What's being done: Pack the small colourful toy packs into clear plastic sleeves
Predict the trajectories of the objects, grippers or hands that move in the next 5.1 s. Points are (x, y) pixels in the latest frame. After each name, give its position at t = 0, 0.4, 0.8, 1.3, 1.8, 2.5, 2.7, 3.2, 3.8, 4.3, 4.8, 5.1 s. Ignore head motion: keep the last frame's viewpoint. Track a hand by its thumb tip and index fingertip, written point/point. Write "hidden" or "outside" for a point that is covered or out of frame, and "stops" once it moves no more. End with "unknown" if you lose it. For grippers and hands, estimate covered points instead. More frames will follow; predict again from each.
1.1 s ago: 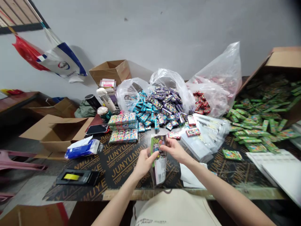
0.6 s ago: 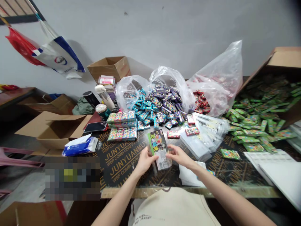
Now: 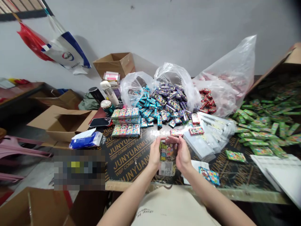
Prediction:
clear plastic sleeve with printed label: (168, 158) (166, 163) (168, 166) (163, 164) (142, 152) (139, 152) (142, 152) (142, 158) (143, 160) (143, 160) (143, 158) (143, 153)
blue toy pack: hidden hidden hidden hidden (160, 121) (164, 144) (166, 145) (162, 152) (164, 155) (163, 156) (163, 156) (159, 148)
left hand: (160, 140)/(167, 139) (166, 150)/(167, 146) (167, 151)/(166, 151) (157, 153)/(158, 152) (129, 154)/(124, 149) (161, 148)/(159, 139) (152, 163)/(153, 141) (155, 166)/(153, 148) (155, 168)/(152, 148) (155, 168)/(152, 148) (155, 166)/(151, 145) (154, 160)/(148, 140)
right hand: (177, 138)/(170, 137) (173, 146)/(172, 143) (173, 150)/(170, 149) (171, 165)/(173, 145) (159, 128)/(157, 113) (167, 153)/(164, 135) (169, 153)/(164, 138) (166, 162)/(161, 144) (169, 164)/(160, 148) (168, 165)/(159, 148) (166, 166)/(159, 149) (162, 160)/(163, 138)

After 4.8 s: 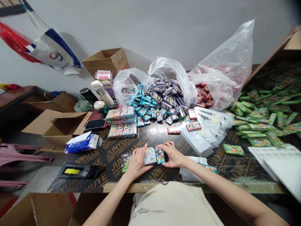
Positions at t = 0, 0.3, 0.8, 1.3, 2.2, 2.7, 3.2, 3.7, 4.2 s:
clear plastic sleeve with printed label: (139, 159) (139, 154) (134, 153) (133, 154) (140, 154) (142, 153) (142, 152) (145, 150) (152, 151)
blue toy pack: (160, 155) (156, 148) hidden hidden hidden hidden hidden hidden hidden
purple toy pack: hidden hidden hidden (153, 142) (157, 148) hidden hidden hidden hidden
red toy pack: (174, 131) (174, 131) (174, 131) (174, 131) (174, 131) (170, 136) (163, 141) (161, 145) hidden
left hand: (152, 166)/(147, 145) (151, 160)/(144, 140) (148, 154)/(142, 136) (154, 140)/(153, 133) (150, 160)/(145, 138) (157, 155)/(152, 137) (158, 152)/(154, 140) (153, 156)/(149, 137) (160, 153)/(157, 137)
right hand: (164, 165)/(156, 148) (159, 160)/(159, 137) (154, 129)/(151, 119) (154, 147)/(143, 133) (157, 164)/(155, 138) (172, 137)/(167, 125) (165, 151)/(162, 133) (163, 153)/(165, 132) (228, 144)/(248, 139)

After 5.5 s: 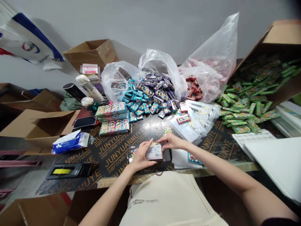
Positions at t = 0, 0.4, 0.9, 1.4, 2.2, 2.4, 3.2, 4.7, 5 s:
clear plastic sleeve with printed label: (147, 153) (142, 147) (142, 146) (156, 150) (158, 154) (159, 154) (159, 153) (160, 154) (159, 156)
green toy pack: (167, 132) (167, 134) (161, 143) hidden hidden hidden hidden hidden hidden
left hand: (156, 162)/(154, 141) (152, 154)/(146, 133) (151, 153)/(149, 131) (146, 135)/(148, 132) (154, 135)/(153, 133) (155, 135)/(155, 135) (154, 138)/(157, 138) (156, 140)/(158, 138) (154, 141)/(157, 141)
right hand: (161, 150)/(155, 144) (168, 141)/(166, 123) (164, 152)/(153, 135) (155, 128)/(158, 122) (162, 133)/(161, 133) (163, 134)/(163, 135) (194, 145)/(194, 146) (181, 135)/(182, 136) (157, 137)/(160, 138)

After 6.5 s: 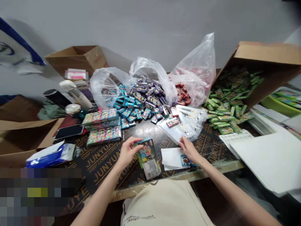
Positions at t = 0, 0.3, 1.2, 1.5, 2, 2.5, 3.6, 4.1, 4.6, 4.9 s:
clear plastic sleeve with printed label: (149, 159) (150, 162) (151, 164) (150, 165) (127, 138) (102, 134) stops
white sticker sheet: (174, 159) (174, 159) (174, 159) (174, 159) (173, 159) (158, 150) (155, 145) (152, 141) (152, 144) (156, 151)
left hand: (143, 145)/(143, 140) (145, 145)/(146, 145) (147, 149)/(147, 150) (149, 149)/(146, 151) (125, 145)/(125, 138) (136, 143)/(132, 133) (149, 148)/(142, 135) (147, 146)/(137, 135) (149, 146)/(148, 141) (151, 147)/(148, 148)
right hand: (179, 143)/(178, 142) (157, 141)/(158, 131) (148, 143)/(153, 143) (147, 146)/(152, 145) (169, 152)/(167, 145) (160, 146)/(161, 147) (167, 136)/(166, 130) (162, 147)/(159, 139) (162, 146)/(160, 140) (165, 144)/(165, 147)

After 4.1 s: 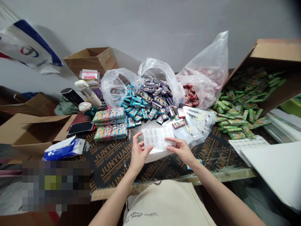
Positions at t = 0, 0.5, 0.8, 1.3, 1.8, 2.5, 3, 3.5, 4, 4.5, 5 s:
white sticker sheet: (158, 142) (159, 145) (162, 152) (165, 156) (194, 161) (191, 161) stops
clear plastic sleeve with printed label: hidden hidden hidden hidden hidden (166, 126) (150, 155) (151, 165) (154, 160) (153, 153) (154, 160)
left hand: (152, 146)/(143, 134) (155, 146)/(154, 141) (156, 147)/(154, 148) (156, 147)/(154, 150) (181, 150)/(182, 149) (152, 140)/(149, 133) (150, 146)/(159, 144) (157, 156)/(160, 148) (152, 151)/(154, 153) (156, 158)/(155, 148) (152, 140)/(155, 141)
right hand: (167, 148)/(165, 140) (168, 147)/(166, 141) (170, 145)/(170, 148) (202, 166)/(197, 157) (188, 152)/(189, 143) (171, 125)/(169, 120) (155, 141)/(160, 125) (158, 151)/(154, 135) (154, 143)/(153, 142) (159, 145)/(158, 136) (162, 138)/(160, 140)

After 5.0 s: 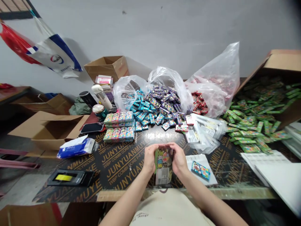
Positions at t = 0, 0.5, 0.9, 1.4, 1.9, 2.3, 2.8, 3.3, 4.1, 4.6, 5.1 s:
clear plastic sleeve with printed label: (163, 166) (161, 171) (161, 172) (141, 157) (139, 160) (138, 165) (138, 163) (147, 161) (145, 161) (146, 160) (148, 161)
blue toy pack: (166, 126) (166, 126) (166, 126) (166, 129) (164, 144) (161, 150) (167, 156) (166, 160) (162, 154) hidden hidden
purple toy pack: hidden hidden hidden hidden hidden hidden hidden hidden (171, 130) (168, 149) (166, 157)
left hand: (160, 145)/(163, 146) (158, 154)/(158, 151) (158, 162)/(160, 161) (121, 155)/(119, 155) (154, 158)/(153, 147) (162, 153)/(159, 146) (146, 176)/(153, 154) (157, 173)/(155, 145) (158, 149)/(154, 142) (158, 167)/(154, 145) (152, 171)/(152, 147)
right hand: (170, 144)/(168, 146) (165, 153)/(162, 152) (170, 167)/(164, 160) (162, 130)/(163, 125) (169, 149)/(166, 138) (165, 159)/(161, 140) (167, 167)/(167, 146) (166, 173)/(165, 149) (170, 133)/(169, 125) (167, 159)/(166, 141) (167, 169)/(163, 146)

